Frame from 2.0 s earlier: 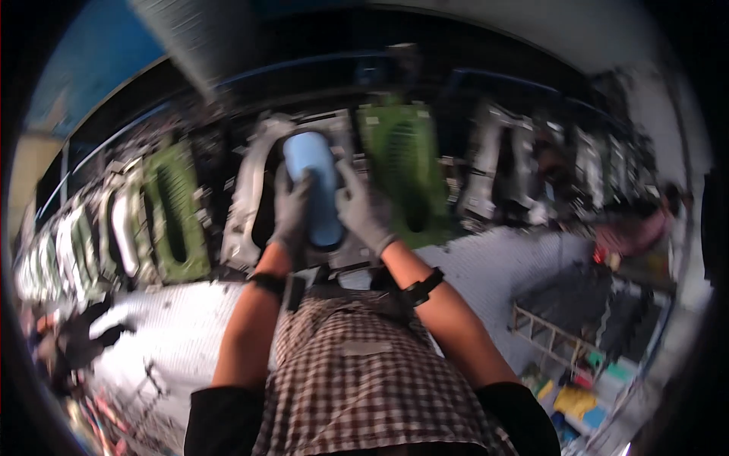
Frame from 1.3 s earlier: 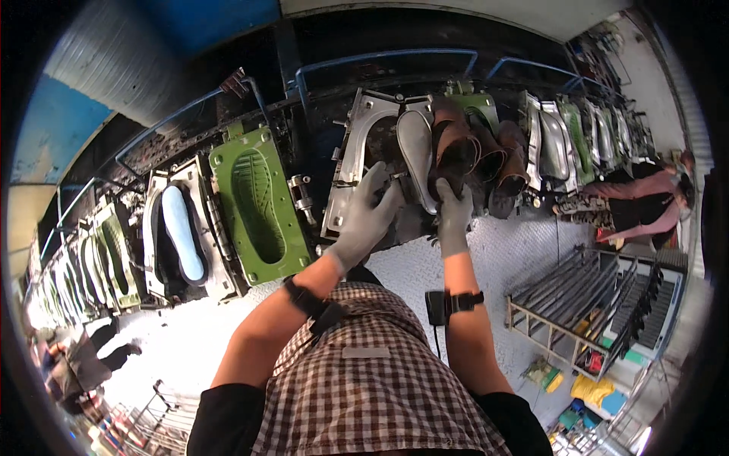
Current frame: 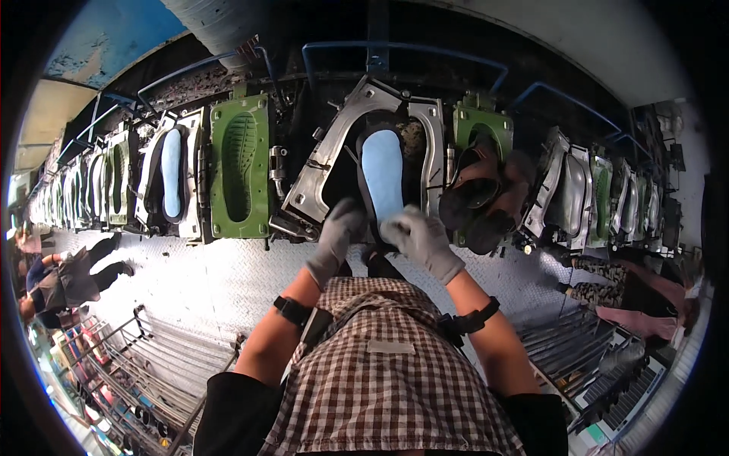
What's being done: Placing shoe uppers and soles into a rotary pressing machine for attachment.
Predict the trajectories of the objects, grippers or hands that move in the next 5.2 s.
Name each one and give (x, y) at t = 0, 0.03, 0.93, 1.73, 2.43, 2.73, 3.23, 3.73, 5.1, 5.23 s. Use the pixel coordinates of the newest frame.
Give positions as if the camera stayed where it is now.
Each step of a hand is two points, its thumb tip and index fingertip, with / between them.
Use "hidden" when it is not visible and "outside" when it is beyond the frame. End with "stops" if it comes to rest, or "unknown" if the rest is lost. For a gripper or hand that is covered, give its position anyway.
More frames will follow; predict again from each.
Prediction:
brown sandal upper with blue insole: (382, 180) (382, 181) (410, 163) (426, 167) stops
brown sandal upper with blue insole: (470, 186) (470, 186) (470, 186) (569, 197) (605, 171) (581, 193) (563, 211) (578, 206) (607, 204) (607, 204)
brown sandal upper with blue insole: (502, 205) (502, 205) (502, 205) (502, 205) (502, 205) (502, 205) (502, 205) (502, 205) (645, 214) (645, 208)
silver metal shoe last: (573, 196) (573, 196) (573, 196) (573, 196) (558, 210) (546, 232) hidden hidden hidden hidden
left hand: (371, 223)/(372, 211) (366, 211)/(367, 200) (411, 158)/(394, 136) (558, 193)/(558, 166) (561, 192)/(555, 191) (539, 218)/(544, 220) (553, 197)/(537, 183) (574, 189)/(560, 166) (623, 204)/(619, 197) (622, 206)/(618, 198)
right hand: (390, 226)/(389, 212) (390, 220)/(391, 202) (426, 189)/(432, 162) (614, 227)/(624, 220) (594, 200)/(599, 189) (571, 221)/(571, 211) (561, 244)/(564, 236) (574, 217)/(583, 201) (642, 227)/(641, 220) (646, 217)/(645, 211)

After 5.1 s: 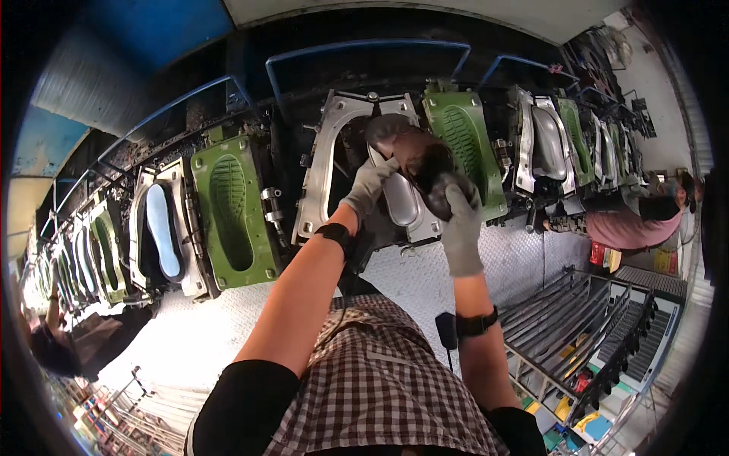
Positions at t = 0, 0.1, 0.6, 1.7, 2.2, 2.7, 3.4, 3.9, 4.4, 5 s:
brown sandal upper with blue insole: (419, 160) (409, 146) (395, 109) (367, 142) (358, 201) (384, 185) (385, 161) (384, 153) (390, 159) (364, 171)
silver metal shoe last: (396, 188) (395, 187) (378, 179) (384, 218) hidden hidden hidden hidden hidden hidden
left hand: (393, 160)/(391, 149) (392, 164)/(390, 152) (385, 173)/(378, 166) (383, 233)/(371, 221) (351, 238)/(341, 226) (386, 168)/(366, 145) (387, 232)/(391, 194) (384, 199)/(389, 195) (356, 163)/(350, 155) (393, 207)/(364, 203)
right hand: (446, 187)/(449, 173) (450, 160)/(454, 147) (398, 152)/(390, 141) (376, 190)/(370, 185) (386, 231)/(380, 215) (403, 197)/(408, 168) (420, 213)/(403, 185) (401, 196)/(400, 190) (409, 213)/(407, 204) (459, 219)/(453, 209)

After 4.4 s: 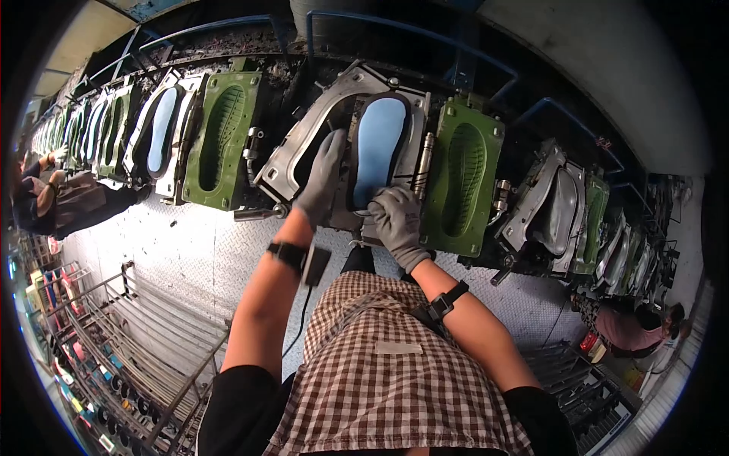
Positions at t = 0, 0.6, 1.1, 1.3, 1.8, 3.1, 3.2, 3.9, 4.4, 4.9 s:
brown sandal upper with blue insole: (378, 148) (348, 150) (361, 149) (362, 148) (385, 123) (370, 138) (373, 139) (372, 143) stops
hinged silver mold side frame: (305, 129) (305, 129) (305, 129) (305, 129) (305, 129) (333, 137) (335, 140) (329, 139) stops
left hand: (339, 137)/(341, 129) (359, 195)/(337, 181) (331, 185)/(331, 186) (339, 150)/(336, 148) (383, 187)/(379, 161) (357, 196)/(366, 166) (365, 183)/(371, 164) (360, 183)/(362, 183) (324, 234)/(327, 223) (373, 256)/(373, 254)
right hand: (371, 207)/(373, 198) (416, 236)/(414, 223) (488, 244)/(486, 233) (459, 214)/(457, 202) (347, 137)/(350, 132) (368, 190)/(369, 179) (372, 178)/(377, 170) (372, 179)/(375, 190) (360, 206)/(366, 203) (361, 202)/(358, 192)

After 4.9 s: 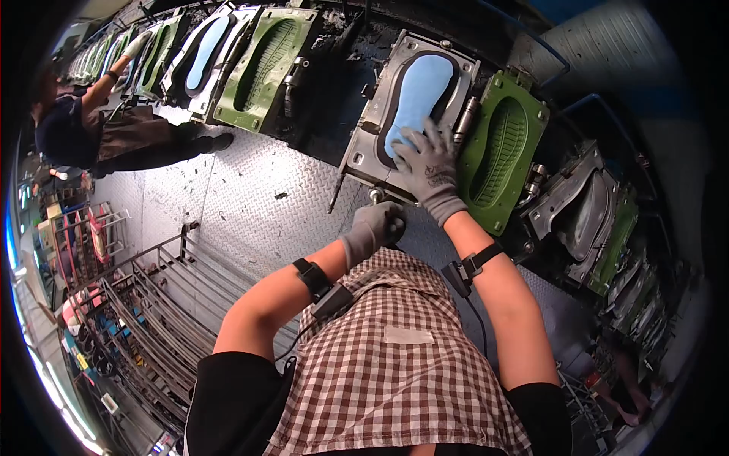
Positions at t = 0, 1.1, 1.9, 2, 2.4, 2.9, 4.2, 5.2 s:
brown sandal upper with blue insole: (417, 105) (411, 105) (413, 91) stops
hinged silver mold side frame: (563, 194) (563, 194) (563, 194) (563, 194) (563, 194) (563, 194) (559, 211) (568, 197)
left hand: (400, 214)/(401, 212) (333, 111)/(332, 103) (370, 149)/(393, 134) (372, 147)/(392, 137) (377, 138)/(384, 135) (357, 167)/(369, 155) (536, 293)/(542, 276) (334, 426)/(320, 421)
right hand: (399, 157)/(398, 146) (414, 61)/(423, 51) (412, 92)/(416, 73) (411, 132)/(412, 108) (403, 149)/(405, 138) (403, 175)/(398, 157) (580, 313)/(583, 304) (498, 308)/(495, 305)

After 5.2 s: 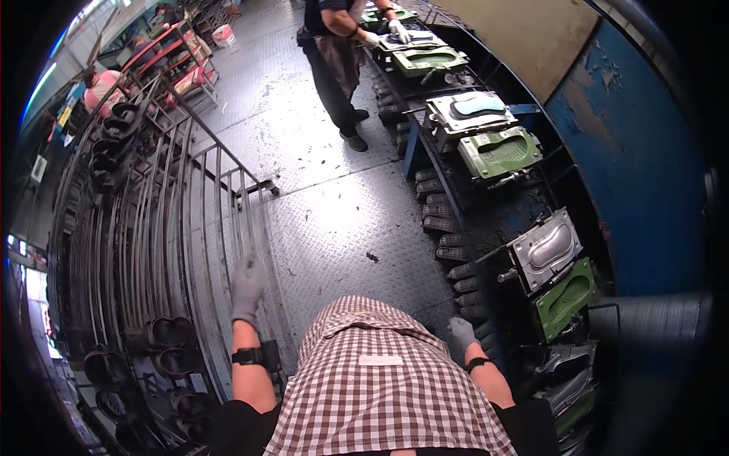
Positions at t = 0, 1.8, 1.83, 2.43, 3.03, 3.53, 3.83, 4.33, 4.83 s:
left hand: (257, 266)/(250, 254) (207, 425)/(208, 433) (203, 421)/(205, 429) (210, 417)/(209, 422) (203, 428)/(203, 434) (209, 428)/(208, 436) (211, 430)/(213, 437) (196, 420)/(195, 426) (197, 419)/(190, 428)
right hand: (449, 319)/(446, 318) (189, 370)/(183, 358) (188, 365)/(185, 354) (193, 356)/(185, 346) (185, 365)/(181, 352) (184, 371)/(183, 358) (187, 375)/(182, 362) (184, 352)/(175, 340) (177, 354)/(176, 340)

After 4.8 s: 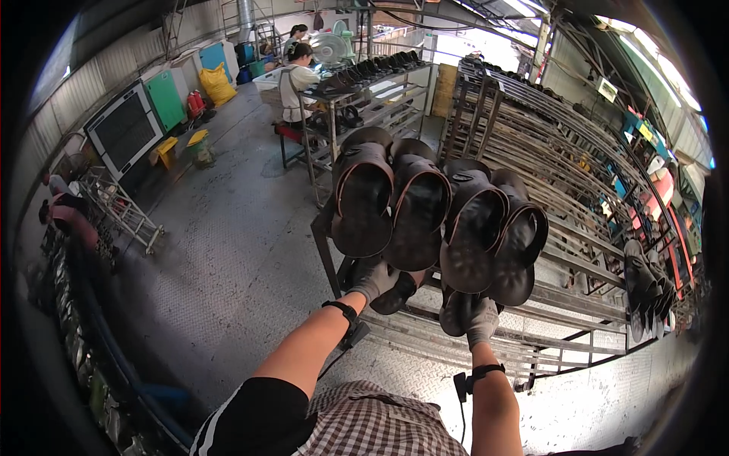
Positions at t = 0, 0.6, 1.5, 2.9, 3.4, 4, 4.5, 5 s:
left hand: (398, 268)/(391, 248) (403, 269)/(397, 250) (396, 266)/(391, 250) (393, 259)/(388, 251) (397, 260)/(389, 252) (394, 268)/(387, 263) (380, 278)/(375, 268) (384, 276)/(377, 270)
right hand: (467, 297)/(477, 300) (469, 296)/(480, 294) (468, 294)/(475, 299) (464, 296)/(473, 294) (463, 294)/(473, 294) (463, 302)/(469, 297) (457, 312)/(458, 310) (458, 314)/(459, 313)

